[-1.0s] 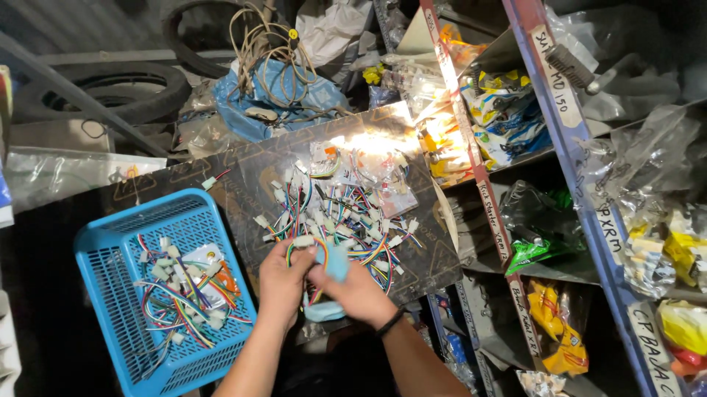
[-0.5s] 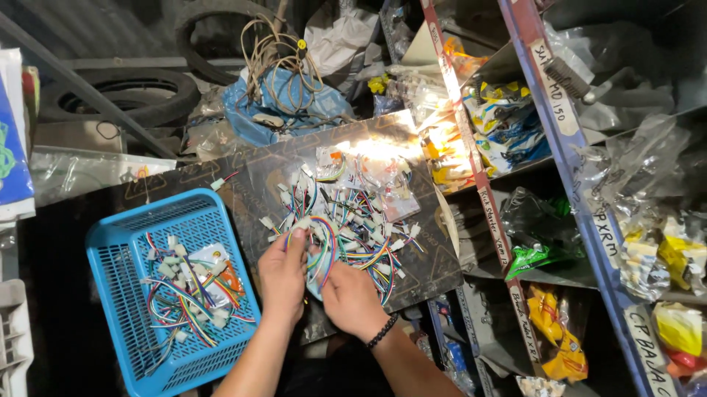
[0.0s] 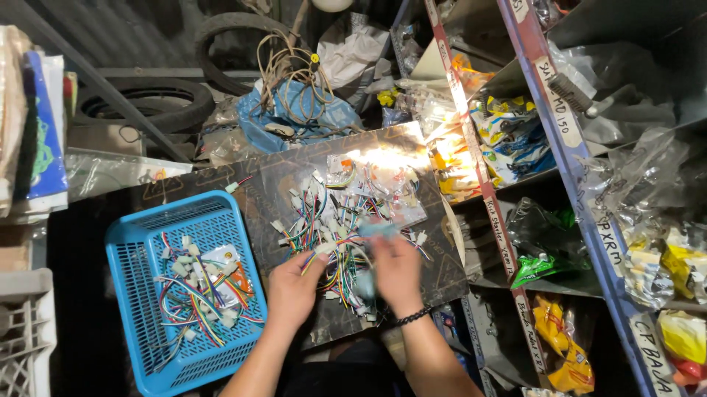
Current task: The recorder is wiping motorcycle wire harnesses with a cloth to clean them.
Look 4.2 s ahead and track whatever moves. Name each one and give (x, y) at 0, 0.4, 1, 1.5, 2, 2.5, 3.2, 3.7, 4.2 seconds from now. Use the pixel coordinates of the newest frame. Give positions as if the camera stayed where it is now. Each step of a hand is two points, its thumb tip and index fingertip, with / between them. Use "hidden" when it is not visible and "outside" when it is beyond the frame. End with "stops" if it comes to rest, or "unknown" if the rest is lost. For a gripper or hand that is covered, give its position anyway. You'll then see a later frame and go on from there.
light blue cloth: (377, 234) (344, 246) (245, 283) (178, 323) (175, 327) (198, 304) (195, 289) (197, 326) (215, 320)
multicolored wire harness with white connector: (340, 244) (303, 270) hidden hidden (188, 358) (180, 331) (189, 324) (174, 312) (185, 312)
left hand: (321, 262)/(322, 257) (307, 279)/(306, 273) (257, 291)/(272, 291) (199, 339)/(209, 314) (182, 339)/(194, 330) (185, 342)/(190, 320) (189, 346)/(198, 321) (189, 324)/(199, 321) (204, 328)/(208, 331)
right hand: (376, 244)/(369, 242) (341, 257)/(341, 257) (258, 302)/(244, 287) (200, 338)/(182, 332) (189, 332)/(175, 326) (213, 297)/(210, 299) (211, 291)/(205, 291) (184, 321)/(178, 316) (204, 305)/(197, 301)

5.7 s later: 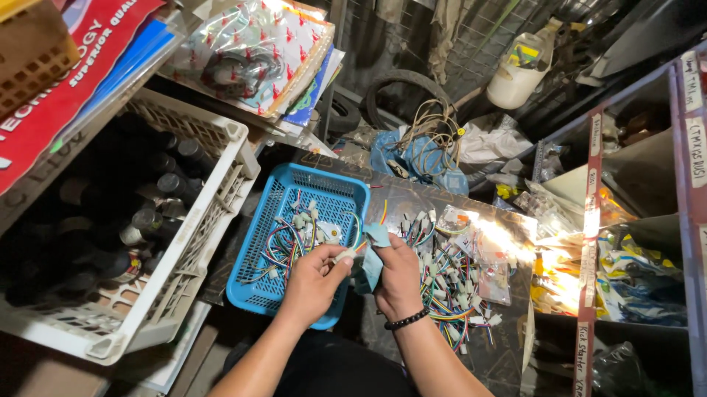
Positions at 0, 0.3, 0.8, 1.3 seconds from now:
light blue cloth: (373, 251) (355, 267) (369, 259) (377, 259)
right hand: (372, 238)/(371, 232) (348, 251)/(347, 244) (364, 244)/(361, 239) (371, 245)/(371, 242)

